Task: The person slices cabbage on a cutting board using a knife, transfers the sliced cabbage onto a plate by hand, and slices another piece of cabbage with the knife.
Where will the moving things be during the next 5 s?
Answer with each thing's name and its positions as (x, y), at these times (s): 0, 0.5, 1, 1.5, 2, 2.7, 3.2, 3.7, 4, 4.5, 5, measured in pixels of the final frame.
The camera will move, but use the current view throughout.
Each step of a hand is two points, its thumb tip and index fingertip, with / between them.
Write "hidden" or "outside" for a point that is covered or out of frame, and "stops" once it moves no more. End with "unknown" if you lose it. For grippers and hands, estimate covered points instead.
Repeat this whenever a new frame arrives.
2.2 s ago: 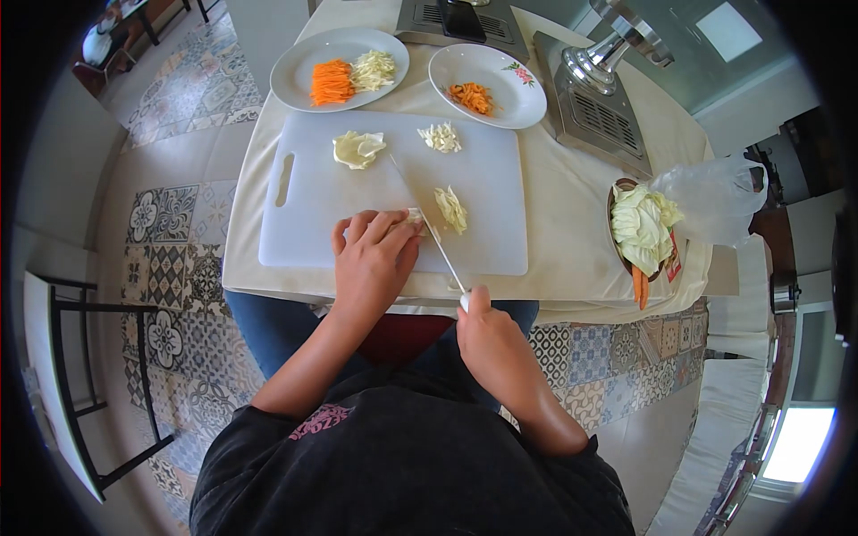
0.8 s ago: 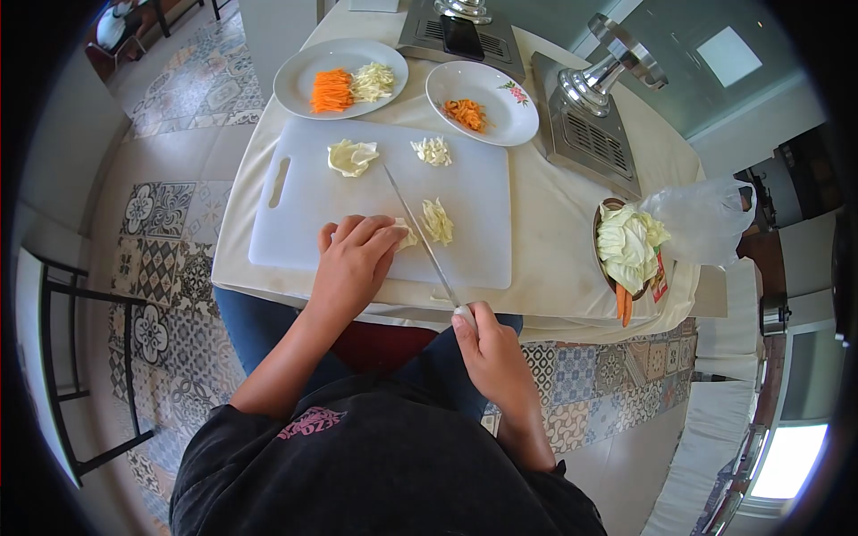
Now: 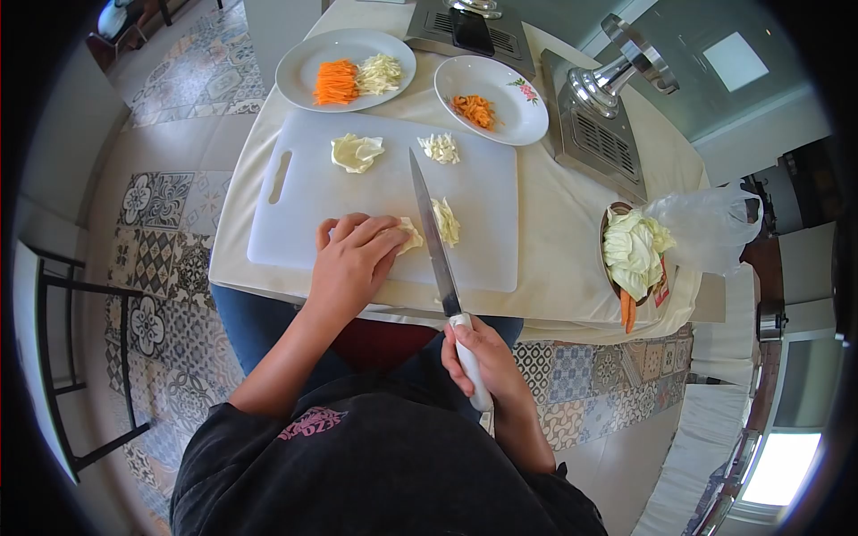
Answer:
white-handled kitchen knife: (442, 272) (434, 284) (447, 270) (436, 276) (439, 274) (440, 280) (436, 272) (441, 289) stops
folded cabbage leaf piece: (406, 236) (409, 233) (415, 220) (415, 224) stops
left hand: (394, 247)/(403, 235) (397, 253)/(408, 238) (403, 231)/(412, 220) (405, 239)/(416, 228) (409, 236)/(419, 226) (406, 238)/(418, 227) (405, 237)/(417, 227) (408, 237)/(419, 229) (406, 236)/(416, 226) stops
right hand: (461, 316)/(446, 342) (447, 319)/(435, 351) (462, 298)/(445, 332) (444, 298)/(429, 334) (447, 298)/(431, 333) (452, 305)/(431, 346) (443, 279)/(426, 319) (452, 301)/(435, 344) stops

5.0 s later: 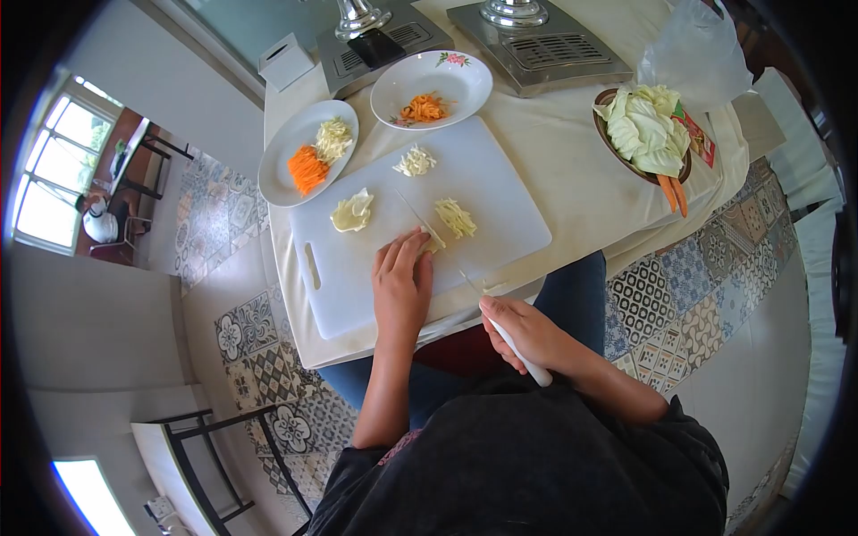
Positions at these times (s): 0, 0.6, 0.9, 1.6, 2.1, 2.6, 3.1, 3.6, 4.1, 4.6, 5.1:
white-handled kitchen knife: (471, 283) (481, 294) (461, 276) (479, 290) (472, 275) (466, 247) (459, 240) (459, 236) (463, 242) (467, 248) (481, 257)
left hand: (424, 255)/(424, 236) (425, 255)/(421, 236) (424, 256)/(421, 235) (424, 256)/(421, 236) (423, 252)/(420, 233) (432, 264)/(425, 241) (435, 266)/(431, 245) (438, 267)/(435, 250) stops
right hand: (485, 294)/(491, 334) (494, 304)/(498, 344) (474, 285)/(484, 327) (491, 300)/(498, 341) (489, 284)/(495, 320) (521, 285)/(531, 272) (514, 280)/(518, 261) (516, 276)/(521, 259) (522, 281)/(527, 262) (519, 287)/(527, 271) (534, 295)/(548, 281)

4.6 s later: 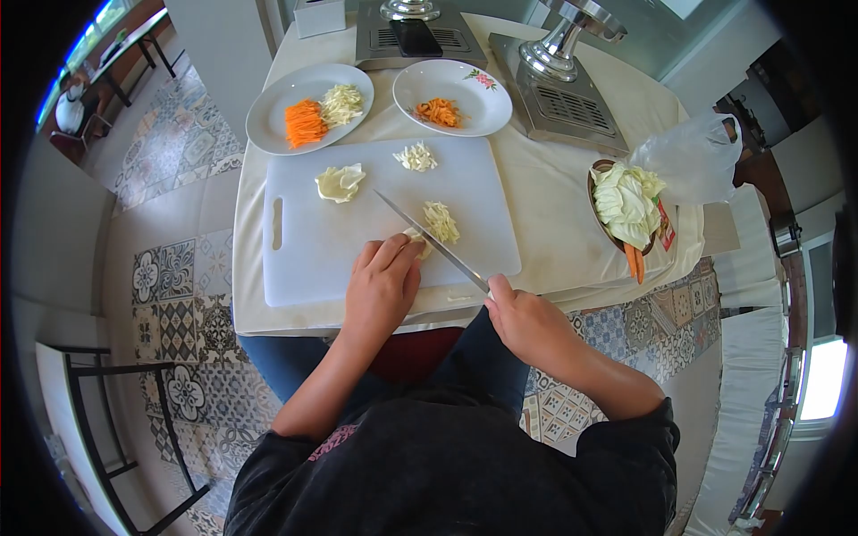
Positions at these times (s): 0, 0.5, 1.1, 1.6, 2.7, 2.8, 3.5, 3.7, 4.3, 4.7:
white-handled kitchen knife: (448, 255) (461, 267) (444, 254) (454, 247) (445, 255) (449, 258) (458, 268) (448, 261) (474, 261) (477, 250)
right hand: (487, 304)/(498, 292) (503, 315)/(517, 305) (486, 310)/(492, 295) (497, 296)/(508, 286) (488, 306)/(498, 293) (489, 307)/(501, 295) (499, 317)/(508, 307) (490, 313)/(494, 299) (515, 310)/(524, 300) (526, 300)/(530, 282)

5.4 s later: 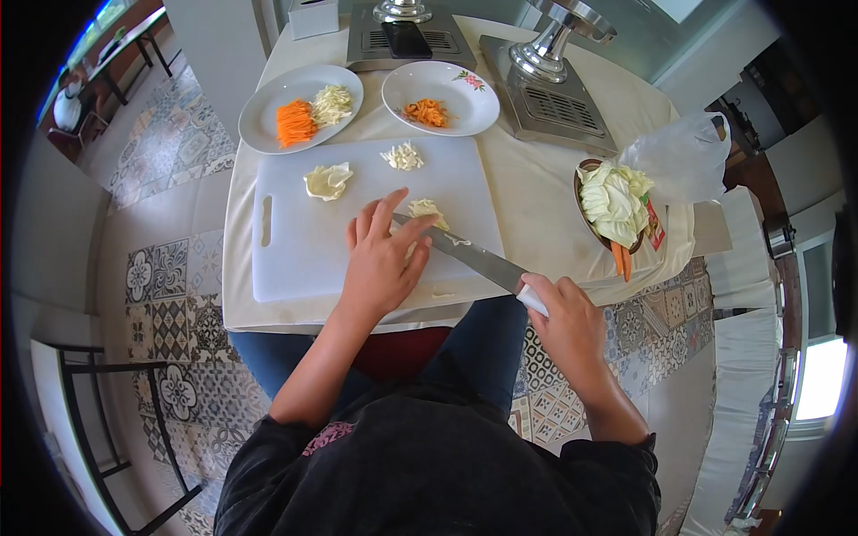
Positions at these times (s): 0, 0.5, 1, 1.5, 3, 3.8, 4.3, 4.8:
white-handled kitchen knife: (481, 261) (478, 259) (521, 283) (516, 274) (535, 286) (517, 280) (500, 268) (502, 268)
bunch of sliced cabbage strips: (428, 212) (428, 212) (428, 212) (428, 212) (433, 219) (438, 210) (350, 83) (336, 96)
left hand: (425, 246)/(436, 224) (421, 237)/(429, 217) (398, 234)/(403, 223) (411, 238)/(415, 232) (416, 234)/(439, 209) (416, 210)/(430, 202) (343, 91)/(344, 81) (334, 86)/(336, 80)
right hand: (534, 308)/(529, 280) (529, 304)/(521, 277) (569, 331)/(573, 305) (571, 317)/(572, 292) (573, 340)/(576, 315) (552, 338)/(556, 314) (530, 326)/(535, 304) (532, 328)/(537, 305)

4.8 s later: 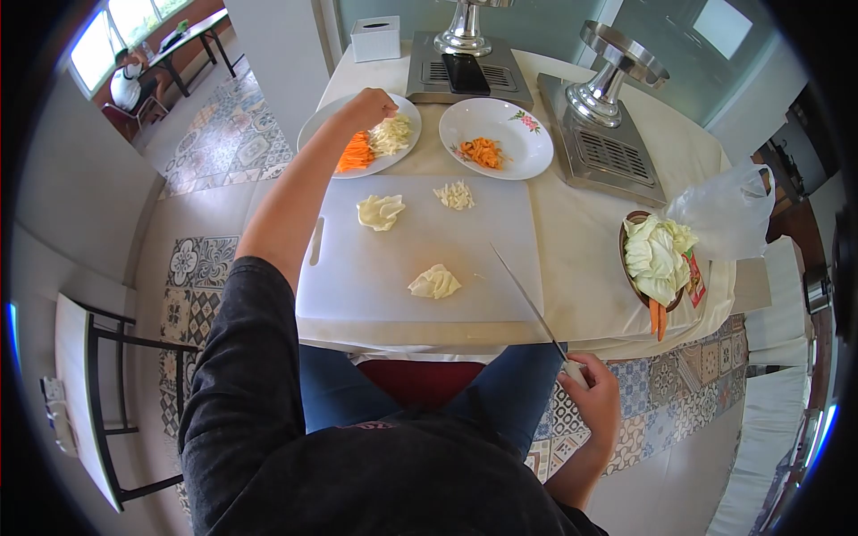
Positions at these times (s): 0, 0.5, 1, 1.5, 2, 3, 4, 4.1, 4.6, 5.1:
white-handled kitchen knife: (539, 316) (541, 318) (544, 312) (544, 310) (545, 311) (530, 307) (488, 309) (488, 306) (493, 309) (499, 312)
folded cabbage leaf piece: (434, 283) (434, 283) (434, 283) (434, 283) (434, 283) (446, 282) stops
left hand: (393, 115)/(395, 109) (387, 116)/(386, 114) (453, 203)/(450, 197) (463, 268)/(465, 268) (384, 110)/(386, 112) (438, 297)/(444, 276) (450, 302)/(454, 288) stops
right hand: (560, 378)/(568, 356) (561, 381)/(570, 360) (563, 373)/(571, 354) (560, 370)/(568, 351) (560, 371)/(568, 352) (553, 360)/(559, 351) (524, 355)/(536, 340) (524, 352)/(535, 339) (524, 350)/(535, 338) (531, 353)/(543, 344)

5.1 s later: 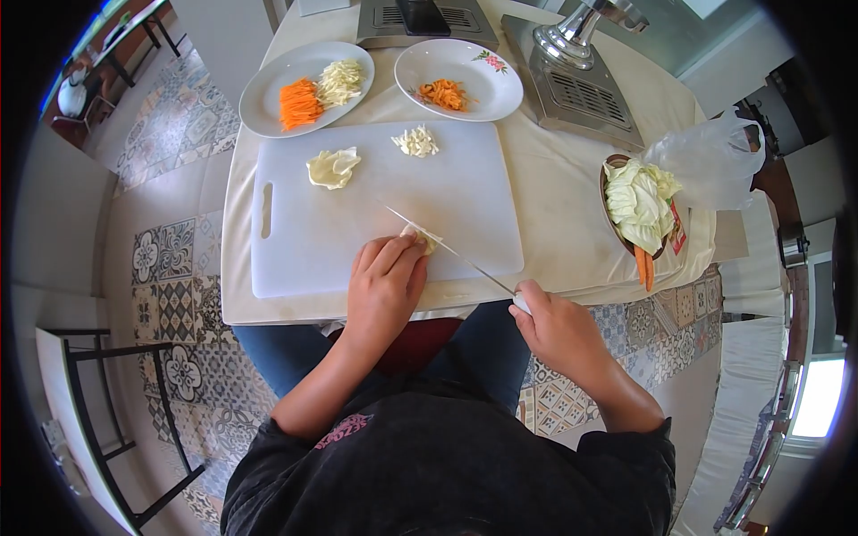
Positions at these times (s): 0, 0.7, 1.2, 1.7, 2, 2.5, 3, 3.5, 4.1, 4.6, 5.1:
white-handled kitchen knife: (476, 268) (458, 253) (483, 276) (459, 258) (477, 268) (499, 282) (485, 264) (469, 234) (461, 238) stops
folded cabbage leaf piece: (418, 241) (416, 239) (419, 241) (418, 240) (419, 240) (416, 239) (419, 237) (405, 225) (411, 220) stops
left hand: (422, 261)/(422, 246) (419, 261)/(421, 244) (418, 260)/(423, 244) (418, 261)/(423, 244) (418, 259)/(422, 245) (421, 260)/(422, 245) (416, 255)/(415, 242) (403, 244)/(404, 226) (411, 239)/(411, 222) stops
right hand: (515, 311)/(528, 300) (497, 295)/(512, 283) (523, 319)/(537, 309) (497, 296)/(510, 287) (521, 311)/(531, 298) (543, 329)/(554, 315) (535, 307)/(543, 290) (517, 274)/(528, 263) (506, 278)/(521, 271) (499, 279)/(518, 272) (496, 273)/(515, 266)

